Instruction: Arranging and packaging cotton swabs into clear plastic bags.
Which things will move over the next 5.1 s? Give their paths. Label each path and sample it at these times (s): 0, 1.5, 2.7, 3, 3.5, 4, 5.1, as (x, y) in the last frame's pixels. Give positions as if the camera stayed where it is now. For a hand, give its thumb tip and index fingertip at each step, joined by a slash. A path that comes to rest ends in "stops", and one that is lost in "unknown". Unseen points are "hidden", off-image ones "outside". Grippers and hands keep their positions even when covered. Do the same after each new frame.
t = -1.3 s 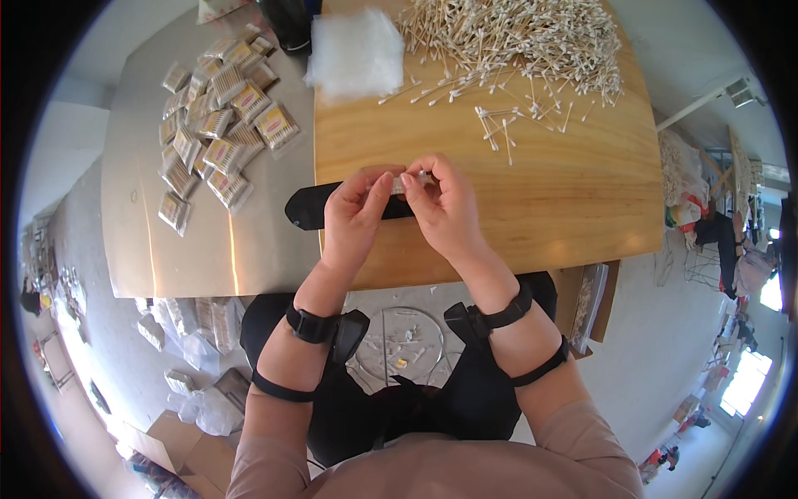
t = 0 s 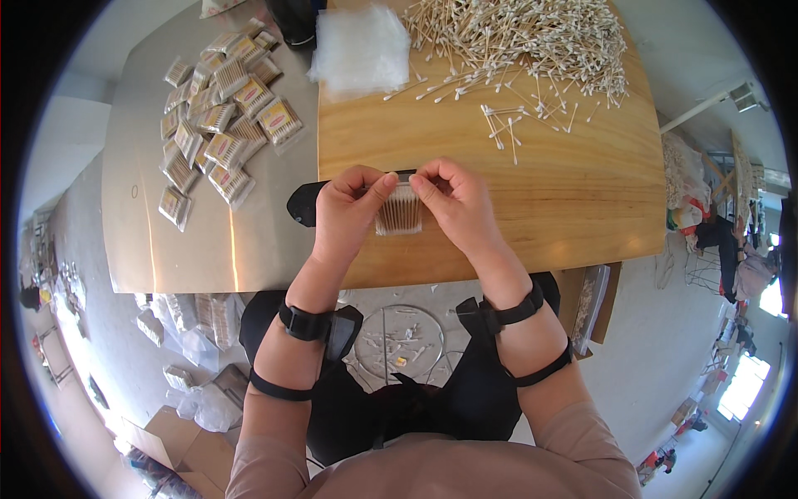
clear bag filled with cotton swabs: (398, 208) (394, 180) (428, 182) (433, 195) (429, 197) (428, 204) (428, 234)
left hand: (389, 176)/(388, 185) (374, 175)/(371, 171) (413, 202)/(406, 180) (409, 211)/(411, 192) (411, 205)/(411, 187) (408, 202)/(407, 190) (414, 220)/(412, 212)
right hand: (410, 181)/(417, 184) (414, 174)/(419, 167) (461, 152)/(454, 157) (450, 160)/(451, 166) (444, 165)/(440, 166) (439, 169)/(438, 169) (419, 189)/(426, 193)

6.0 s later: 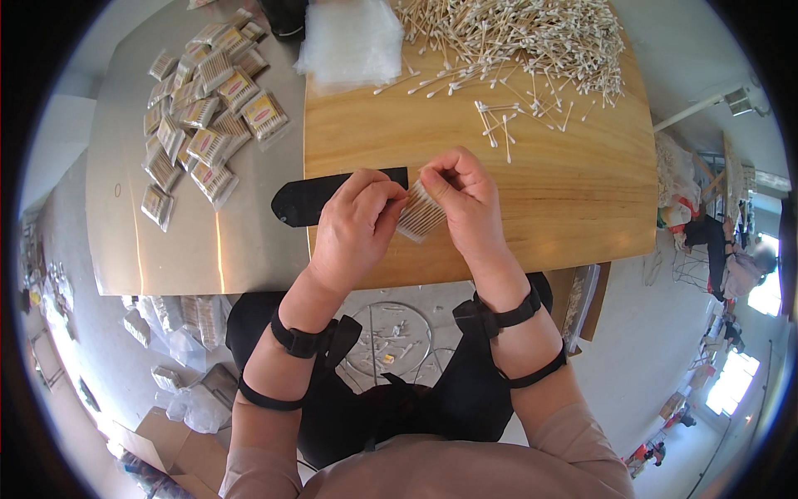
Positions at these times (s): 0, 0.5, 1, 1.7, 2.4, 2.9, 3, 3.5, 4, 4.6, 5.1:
clear bag filled with cotton swabs: (420, 211) (422, 211) (416, 211) (413, 207) (420, 211) (403, 205) (393, 190) (393, 181) (383, 187) stops
left hand: (398, 204)/(396, 195) (400, 202)/(399, 195) (397, 206)/(399, 197) (416, 211)/(401, 194) (414, 230)/(421, 206) (405, 214)/(406, 198) (393, 194)/(396, 180) (382, 181)/(392, 166) (391, 189)/(389, 182) (393, 189)/(384, 179) (388, 188)/(380, 183)
right hand: (420, 171)/(429, 176) (419, 173)/(427, 179) (406, 183)/(415, 186) (420, 174)/(423, 175) (428, 165)/(428, 173) (410, 179)/(413, 180) (428, 164)/(428, 160) (404, 178)/(411, 178) (402, 186)/(409, 181) stops

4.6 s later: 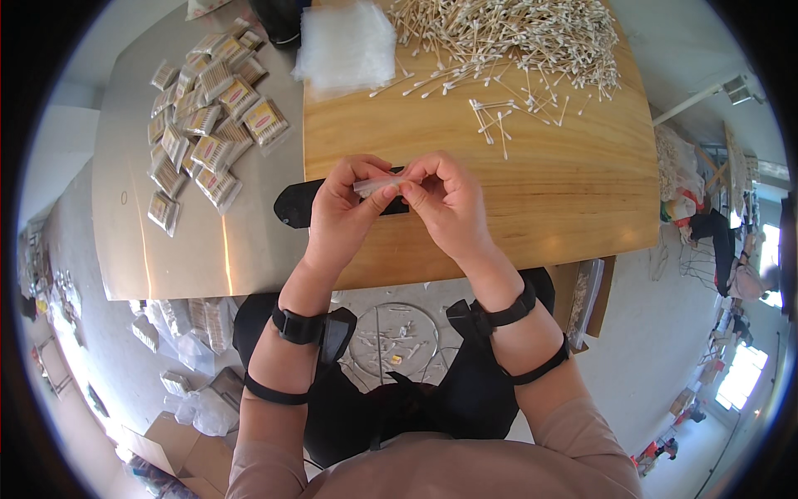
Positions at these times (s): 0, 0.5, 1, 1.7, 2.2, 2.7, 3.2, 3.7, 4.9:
clear bag filled with cotton swabs: (380, 187) (381, 192) (400, 200) (414, 204) (370, 170) (386, 180) (387, 172) (400, 187) (401, 194)
left hand: (392, 189)/(382, 179) (386, 188)/(378, 183) (409, 213)/(402, 189) (423, 237)/(411, 204) (360, 173)/(362, 157) (383, 195)/(390, 162) (381, 189)/(376, 166) (400, 200)/(396, 183) (393, 189)/(388, 186)
right hand: (399, 186)/(410, 186) (398, 186)/(405, 185) (423, 168)/(424, 170) (419, 168)/(419, 172) (405, 181)/(407, 178) (401, 180)/(407, 179) (420, 168)/(424, 164) (417, 187)/(423, 180) (419, 183)/(418, 183)

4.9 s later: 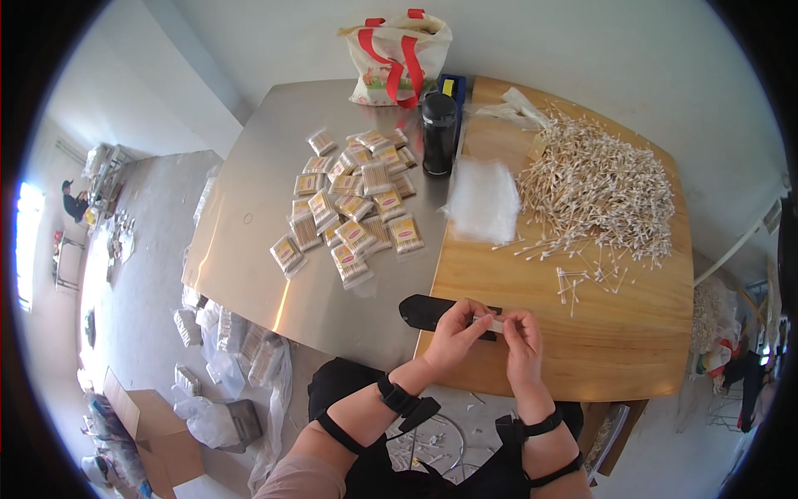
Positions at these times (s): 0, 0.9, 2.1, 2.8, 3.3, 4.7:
empty clear plastic bag: hidden hidden (472, 203) (476, 201) (464, 202) (476, 316)
left hand: (486, 320)/(483, 317) (480, 327)/(470, 326) (488, 190)/(477, 172) (491, 200)/(480, 171) (483, 217)/(476, 179) (467, 321)/(467, 327)
right hand: (507, 321)/(506, 321) (496, 329)/(506, 331) (498, 302)/(502, 310) (499, 300)/(502, 308) (500, 298)/(501, 304) (477, 339)/(483, 327)

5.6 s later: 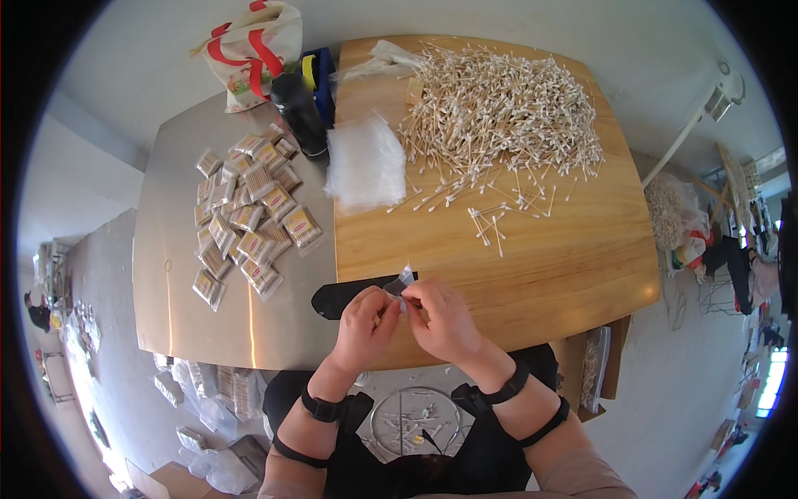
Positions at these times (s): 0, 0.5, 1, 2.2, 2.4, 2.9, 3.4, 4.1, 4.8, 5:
empty clear plastic bag: (400, 284) (393, 293) (399, 296) (317, 304) (320, 303) (315, 302) (330, 300) stops
handful of loose cotton swabs: hidden hidden hidden (534, 154) (534, 154) (534, 154) (534, 154) (537, 135) (486, 192) (482, 199)
left hand: (397, 307)/(391, 312) (397, 315)/(387, 323) (411, 318)/(399, 271) (318, 316)/(315, 288) (319, 309)/(324, 282) (336, 314)/(348, 268) (368, 318)/(368, 278) (392, 292)/(388, 269) stops
right hand: (412, 305)/(409, 293) (413, 310)/(405, 308) (408, 311)/(400, 291) (431, 280)/(425, 275) (429, 282)/(423, 276) (428, 283)/(422, 277) (436, 274)/(431, 264) (531, 146)/(518, 113) (484, 224)/(475, 194) (482, 257)/(492, 222)

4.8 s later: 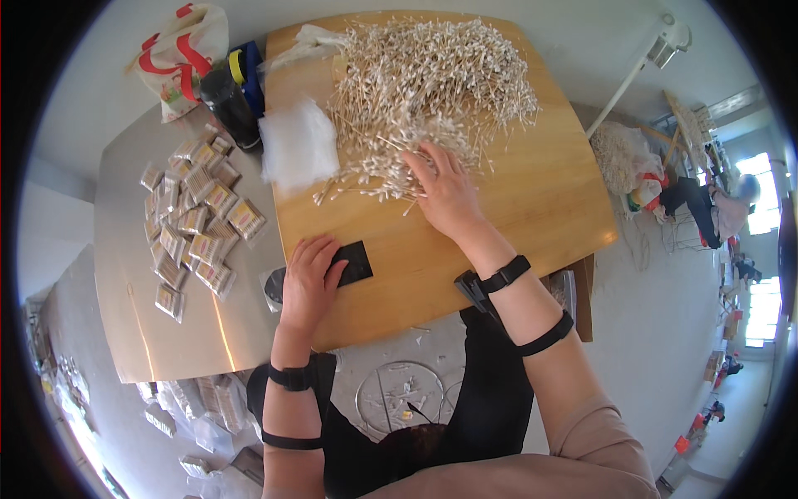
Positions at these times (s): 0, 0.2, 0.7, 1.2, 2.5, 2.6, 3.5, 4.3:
small bunch of cotton swabs: hidden hidden (380, 235) (376, 249) (373, 259) (372, 260) stops
left hand: (342, 264)/(336, 244) (342, 261)/(337, 242) (356, 262)/(352, 239) (359, 265)/(356, 255) (367, 272)/(359, 245) (367, 269)/(358, 246) (350, 250)/(349, 248) (333, 241)/(331, 221)
right hand: (425, 185)/(411, 156) (427, 216)/(430, 180) (398, 243)/(397, 235) (394, 243)/(385, 232) (396, 245)/(398, 242) (392, 248)/(394, 245) (390, 248)/(392, 245) (394, 238)/(384, 231)

